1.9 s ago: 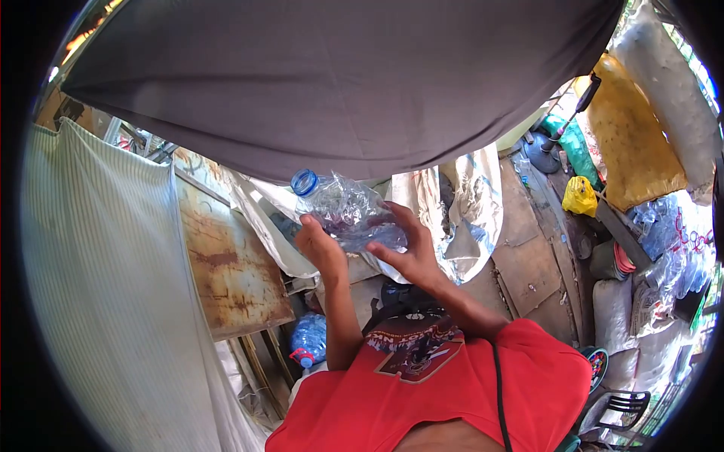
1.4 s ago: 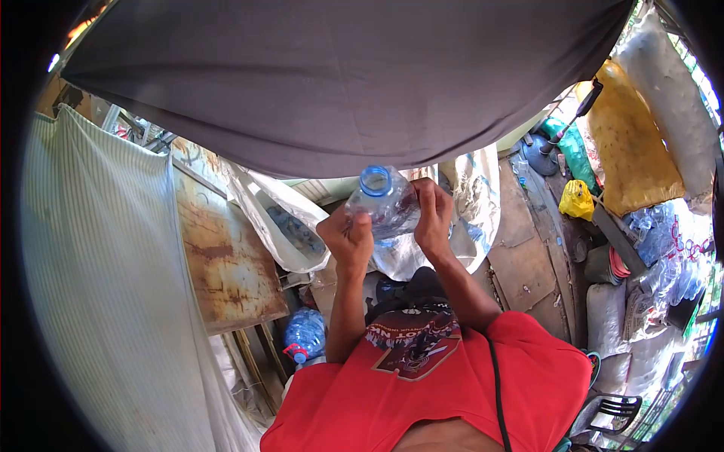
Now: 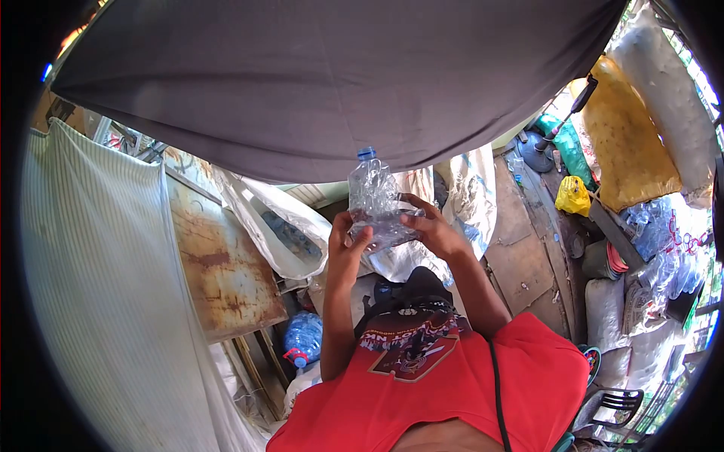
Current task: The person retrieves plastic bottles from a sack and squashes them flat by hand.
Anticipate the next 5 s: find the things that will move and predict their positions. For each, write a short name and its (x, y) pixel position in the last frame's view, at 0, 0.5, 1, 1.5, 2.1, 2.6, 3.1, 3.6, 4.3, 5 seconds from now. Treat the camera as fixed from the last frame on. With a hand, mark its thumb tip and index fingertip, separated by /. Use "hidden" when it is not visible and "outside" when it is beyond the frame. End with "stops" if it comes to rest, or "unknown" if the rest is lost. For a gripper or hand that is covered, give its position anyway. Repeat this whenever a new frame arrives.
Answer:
clear plastic bottle with blue neck: (377, 209) (386, 217) (391, 233) (391, 243) (383, 235) (377, 240) (377, 224) (387, 228) (392, 223) (393, 266)
left hand: (371, 228)/(361, 214) (382, 240)/(369, 220) (401, 286)/(375, 218) (406, 279)/(379, 247) (372, 249)/(359, 210) (366, 243)/(361, 221) (347, 216)/(357, 203) (360, 218)/(367, 218) (374, 230)/(372, 201) (373, 284)/(371, 259)
right hand: (403, 214)/(398, 201) (404, 220)/(403, 207) (405, 220)/(395, 222) (410, 224)/(390, 230) (393, 243)/(399, 212) (384, 249)/(391, 225) (396, 214)/(386, 193) (412, 194)/(394, 203) (405, 246)/(399, 206) (422, 281)/(410, 254)

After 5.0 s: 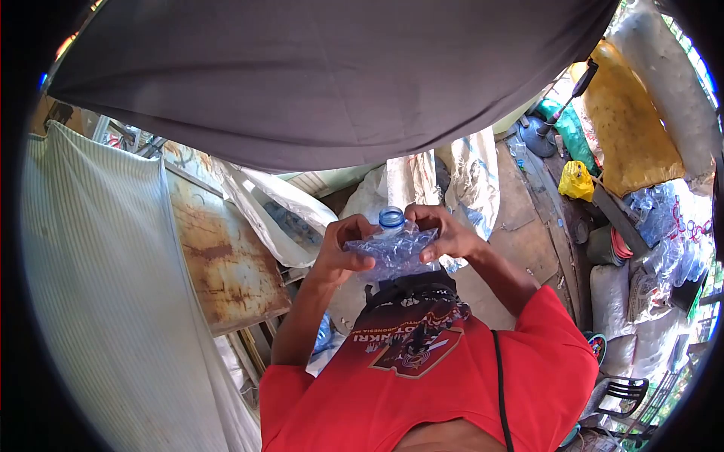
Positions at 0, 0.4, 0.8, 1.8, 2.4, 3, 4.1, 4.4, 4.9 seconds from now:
clear plastic bottle with blue neck: (393, 246) (390, 227) (419, 208) hidden hidden hidden hidden hidden hidden
plain white woven sack: (283, 219) (283, 219) (283, 219) (283, 219) (283, 219) (287, 212) (300, 222) (309, 230) (298, 241)
left hand: (372, 265)/(369, 240) (375, 241)/(380, 213) (400, 221)/(398, 209) (408, 217)/(408, 216) (344, 232)/(328, 228) (356, 228)/(344, 220) (329, 230)/(329, 214) (339, 242)/(340, 225) (339, 254)/(339, 236)
right hand: (422, 260)/(409, 233) (416, 235)/(408, 218) (435, 216)/(438, 197) (442, 173)/(443, 172) (476, 249)/(479, 253) (368, 211)/(370, 217) (309, 234)/(304, 226) (301, 254)/(300, 266) (292, 264)/(292, 285)

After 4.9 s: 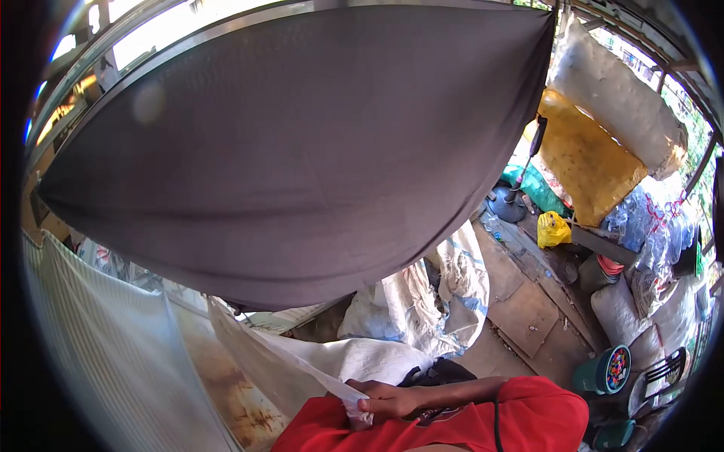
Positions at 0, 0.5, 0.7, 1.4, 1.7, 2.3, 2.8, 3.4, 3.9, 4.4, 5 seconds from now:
clear plastic bottle with blue neck: hidden hidden hidden (398, 336) (453, 312) (471, 293) (476, 287) (482, 284) (456, 311) (443, 322) (433, 313)
plain white woven sack: (317, 365) (306, 353) (297, 342) stops
left hand: (360, 371)/(354, 353) (352, 380)/(345, 359) (341, 357)/(317, 348) (388, 348)/(398, 331) (448, 318)/(430, 309) (473, 306)/(459, 289) (472, 306)/(468, 288) (459, 285)/(450, 282) (411, 292)/(413, 297) (419, 298)/(418, 315) (420, 285)/(415, 298)
right hand: (363, 403)/(359, 416) (369, 379)/(367, 378) (366, 361)/(373, 359) (419, 316)/(401, 327) (460, 297)/(455, 283) (486, 272)/(470, 276) (496, 262)/(474, 273) (508, 281)/(494, 267) (497, 312)/(480, 303) (470, 339)/(457, 333) (457, 329)/(450, 320)

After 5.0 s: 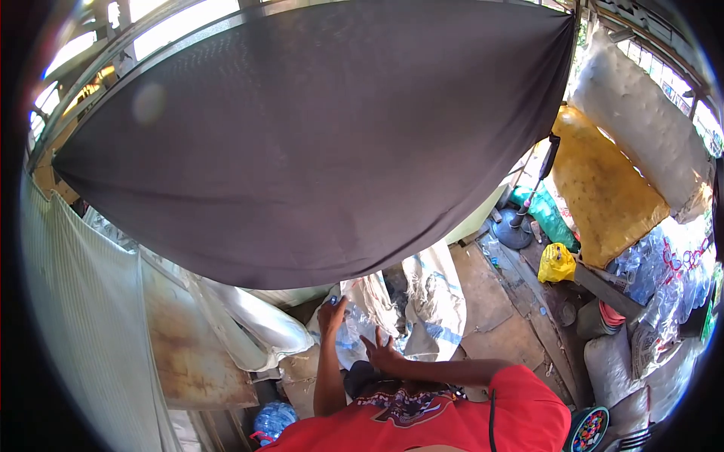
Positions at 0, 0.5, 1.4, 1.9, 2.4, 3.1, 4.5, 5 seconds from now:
clear plastic bottle with blue neck: (354, 331) (371, 335) (375, 351) (366, 340) (367, 333) (375, 326) (383, 352) (375, 339)
left hand: (345, 299)/(342, 311) (337, 316)/(332, 300) (310, 299)/(340, 314) (362, 297)/(367, 307) (361, 294)/(365, 303) (363, 280)/(370, 291) (350, 315)/(366, 340) (329, 294)/(348, 316)
right hand: (375, 355)/(371, 344) (413, 340)/(397, 328) (406, 356)/(353, 377) (370, 375)/(356, 356) (364, 357)/(375, 326) (370, 348)/(385, 307) (390, 332)/(372, 359) (400, 345)/(380, 337)

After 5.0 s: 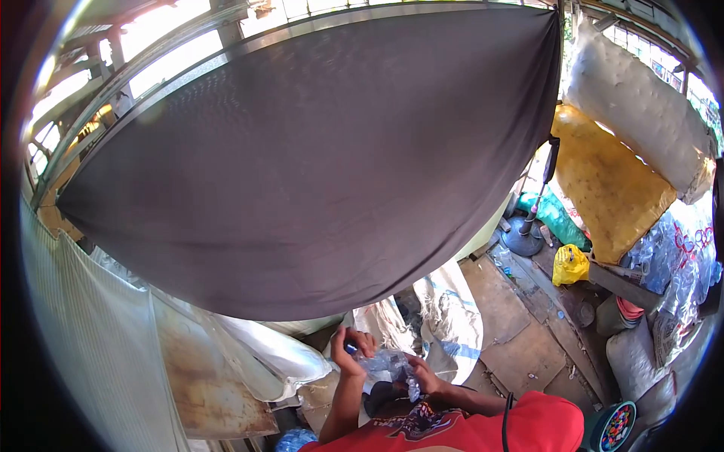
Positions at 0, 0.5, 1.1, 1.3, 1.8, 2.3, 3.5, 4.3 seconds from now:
clear plastic bottle with blue neck: (387, 366) (378, 361) (390, 353) (394, 350) (404, 355) (414, 388) (396, 359) (391, 359)
left hand: (337, 327)/(357, 347) (333, 328)/(347, 341) (350, 336)/(359, 338) (351, 333)/(364, 333) (384, 355)/(394, 337) (416, 385)/(409, 383) (391, 328)/(389, 340) (363, 327)/(380, 334)
right hand: (413, 370)/(393, 362) (387, 380)/(393, 352) (401, 364)/(401, 338) (401, 362)/(408, 334) (416, 351)/(406, 362) (418, 382)/(403, 386) (390, 374)/(400, 350) (391, 367)/(392, 352)

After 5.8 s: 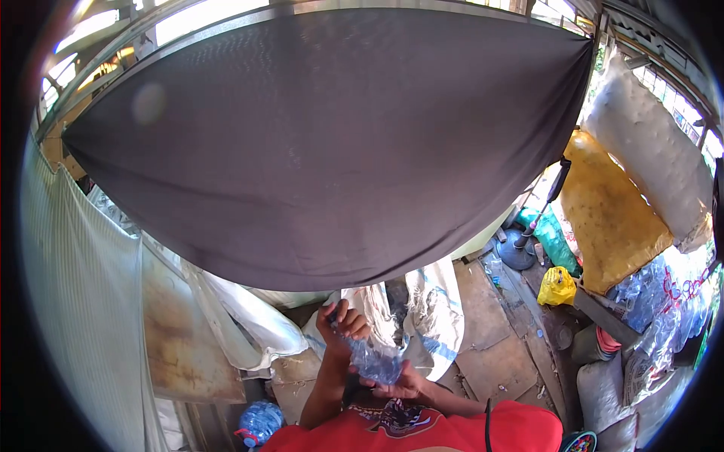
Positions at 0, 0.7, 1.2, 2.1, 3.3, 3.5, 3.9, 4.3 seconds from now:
clear plastic bottle with blue neck: (372, 357) (362, 367) (339, 366) (381, 328) (497, 244) (454, 256) hidden hidden
left hand: (330, 304)/(337, 322) (352, 338)/(352, 350) (303, 330)/(314, 340) (365, 299)/(367, 311) (356, 319)/(366, 316) (333, 324)/(340, 319) (256, 336)/(250, 333) (270, 348)/(270, 346)
right hand: (411, 362)/(360, 357) (357, 383)/(359, 365) (361, 365)/(339, 357) (369, 342)/(383, 319) (505, 256)/(530, 247) (453, 255)/(473, 253) (364, 323)/(377, 321) (269, 340)/(282, 335)

